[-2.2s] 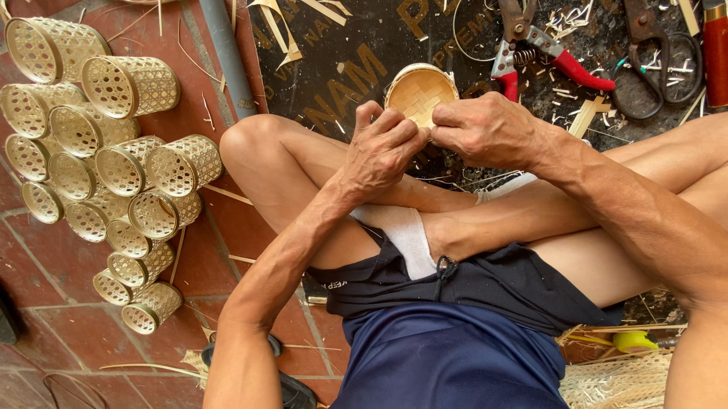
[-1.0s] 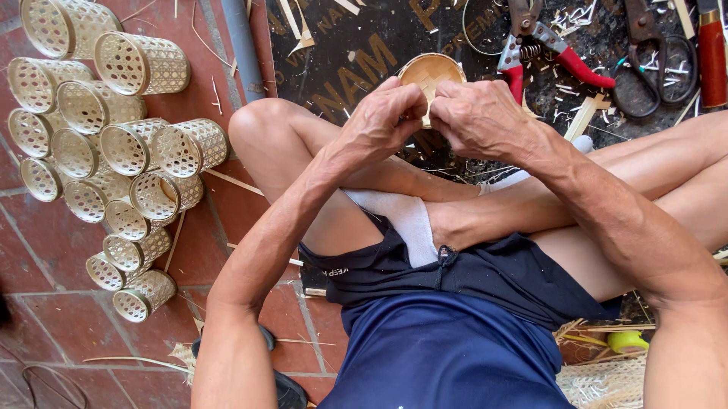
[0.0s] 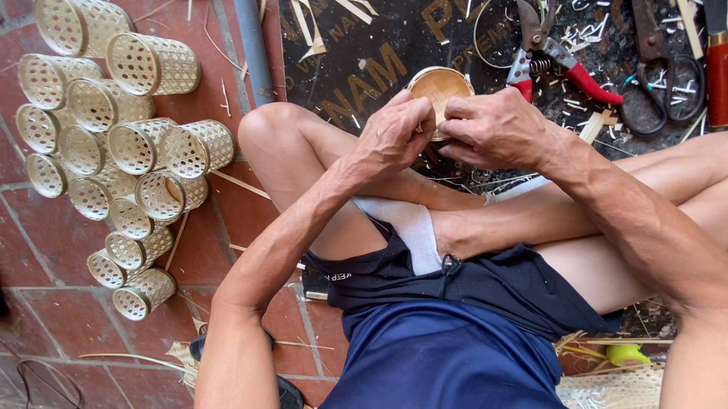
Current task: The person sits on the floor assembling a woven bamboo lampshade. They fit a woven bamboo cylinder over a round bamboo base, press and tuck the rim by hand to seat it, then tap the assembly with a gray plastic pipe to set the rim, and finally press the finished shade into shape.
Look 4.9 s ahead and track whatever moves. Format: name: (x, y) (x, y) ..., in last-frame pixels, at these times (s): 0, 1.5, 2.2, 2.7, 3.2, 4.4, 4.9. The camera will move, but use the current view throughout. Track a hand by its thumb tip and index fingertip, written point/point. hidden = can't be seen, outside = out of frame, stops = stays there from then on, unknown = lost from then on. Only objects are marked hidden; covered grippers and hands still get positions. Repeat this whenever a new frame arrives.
woven bamboo lampshade with solid base: (440, 98) (431, 98) (431, 105) stops
left hand: (428, 130)/(420, 129) (431, 128)/(429, 128) (435, 139)/(433, 136) (435, 143)/(432, 141) (431, 138)/(434, 130) (429, 133)/(434, 123) (430, 132)/(434, 125)
right hand: (446, 149)/(453, 133) (446, 128)/(452, 129) (450, 141)/(451, 138) (448, 142)/(455, 141) (447, 132)/(453, 134) (444, 127)/(453, 129) (448, 131)/(460, 136)

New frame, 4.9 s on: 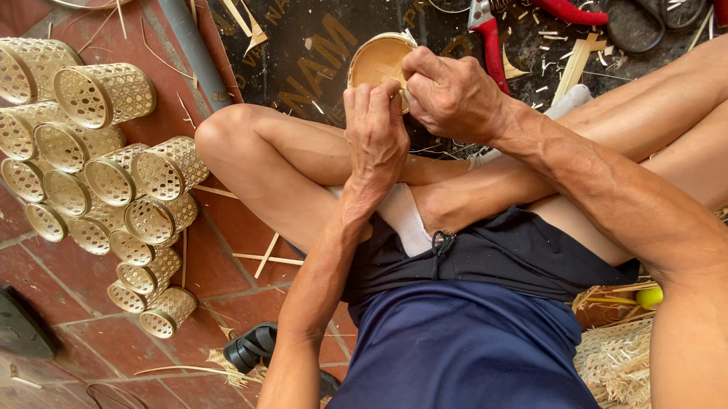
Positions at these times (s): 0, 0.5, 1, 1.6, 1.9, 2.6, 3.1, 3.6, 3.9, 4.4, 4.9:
woven bamboo lampshade with solid base: (384, 68) (385, 69) (383, 59) (385, 60) (381, 56) (382, 58) (383, 62) (380, 52) (380, 60) stops
left hand: (394, 94)/(395, 85) (395, 96)/(395, 89) (396, 102)/(400, 99) (396, 93)/(401, 78) (396, 88)/(399, 76) (402, 91)/(403, 82) (397, 95)/(393, 60) (391, 89)/(383, 52) (391, 93)/(373, 52) (394, 98)/(381, 63) (399, 102)/(390, 78)
right hand: (412, 89)/(425, 92) (408, 93)/(423, 93) (418, 89)/(420, 86) (417, 75)/(423, 71) (409, 75)/(418, 72) (414, 83)/(420, 78) (417, 83)/(423, 80) (412, 77)/(413, 73) (406, 83)/(417, 79) (414, 85)/(418, 78) (418, 89)/(418, 84)

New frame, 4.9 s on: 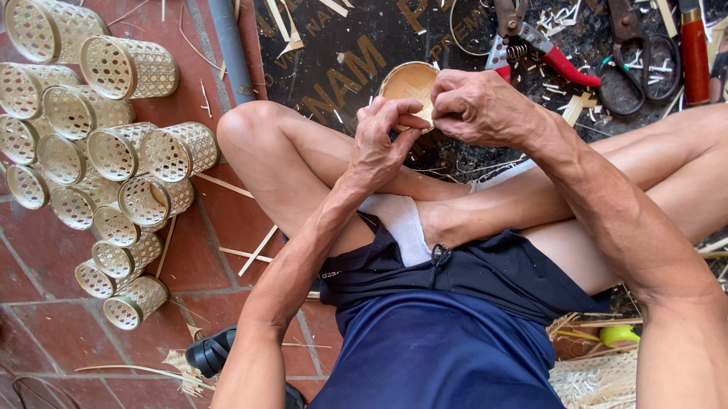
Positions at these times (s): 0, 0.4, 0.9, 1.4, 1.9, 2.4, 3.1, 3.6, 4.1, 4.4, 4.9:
left hand: (419, 130)/(416, 107) (416, 128)/(419, 111) (417, 126)/(409, 103) (415, 123)/(403, 95) (416, 125)/(395, 98) (415, 124)/(397, 100) (418, 128)/(400, 107) (419, 134)/(404, 115) (419, 139)/(411, 125) (421, 142)/(414, 126) (424, 144)/(415, 131)
right hand: (440, 121)/(440, 117) (437, 128)/(435, 120) (430, 123)/(436, 117) (428, 119)/(438, 118) (430, 118)/(441, 120) (430, 117)/(442, 119) (434, 123)/(443, 124) (432, 127)/(443, 126) (437, 137)/(440, 129) stops

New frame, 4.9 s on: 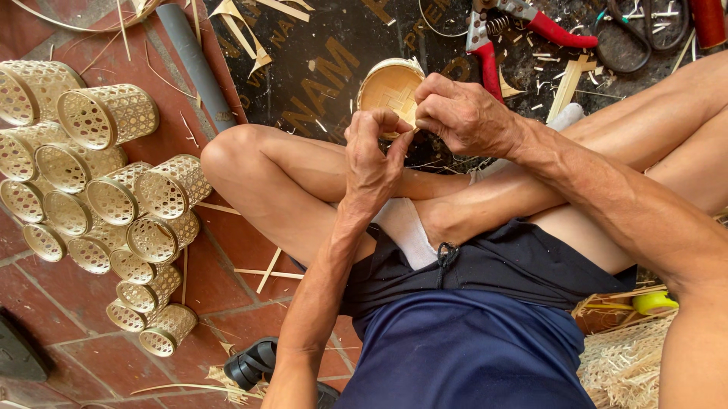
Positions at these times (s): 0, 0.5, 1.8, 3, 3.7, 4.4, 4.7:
left hand: (410, 134)/(397, 123) (404, 121)/(396, 114) (399, 117)/(390, 113) (412, 130)/(407, 123) (406, 125)/(400, 120) stops
right hand: (418, 123)/(425, 115) (423, 114)/(423, 109) (416, 114)/(423, 111) (424, 124)/(435, 118) (432, 98)/(435, 81) (425, 101)/(426, 91) (424, 103)/(425, 93)

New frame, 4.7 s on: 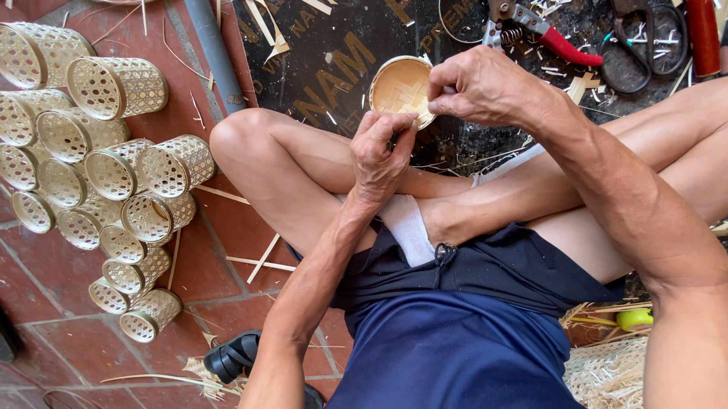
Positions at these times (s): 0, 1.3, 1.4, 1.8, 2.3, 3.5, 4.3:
left hand: (413, 124)/(410, 119) (418, 138)/(407, 113) (416, 144)/(405, 115) (416, 143)/(414, 126) (419, 144)/(410, 126) (414, 145)/(415, 133) (417, 130)/(414, 117)
right hand: (435, 108)/(437, 99) (442, 132)/(433, 119) (443, 134)/(431, 118) (450, 138)/(431, 124) (439, 138)/(435, 128) (434, 133)/(446, 130) (430, 122)/(444, 121)

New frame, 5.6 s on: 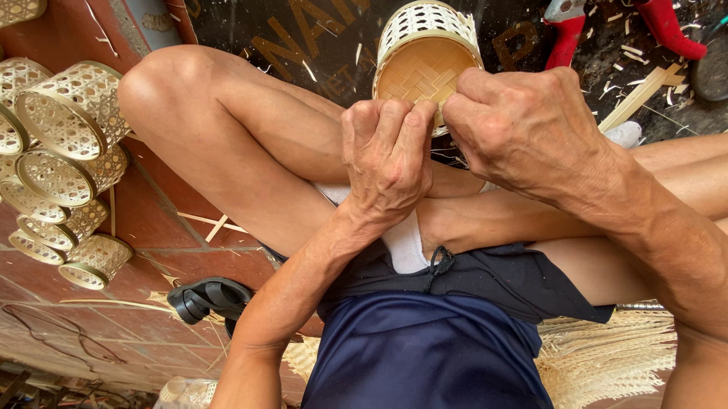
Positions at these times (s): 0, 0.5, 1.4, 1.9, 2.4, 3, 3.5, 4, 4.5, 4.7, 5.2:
woven bamboo lampshade with solid base: (429, 64) (430, 68) (427, 68) (420, 64) (417, 70) (418, 75) (422, 79) (415, 80) (411, 80) (414, 80) (431, 85)
left hand: (423, 120)/(431, 101) (421, 133)/(433, 114) (433, 138)/(429, 132) (421, 110)/(420, 113) (419, 116)/(418, 117) (425, 123)/(422, 120) (419, 139)/(424, 130) (431, 142)/(427, 123) (433, 141)/(430, 130) (433, 144)/(432, 131) (416, 151)/(423, 149)
right hand: (454, 117)/(479, 128) (469, 135)/(464, 122) (457, 132)/(477, 129) (450, 104)/(481, 116) (444, 113)/(479, 122) (446, 119)/(481, 127) (449, 135)/(478, 136) (448, 132)/(477, 131) (459, 136)/(454, 124) (460, 140)/(472, 131) (450, 153)/(474, 151)

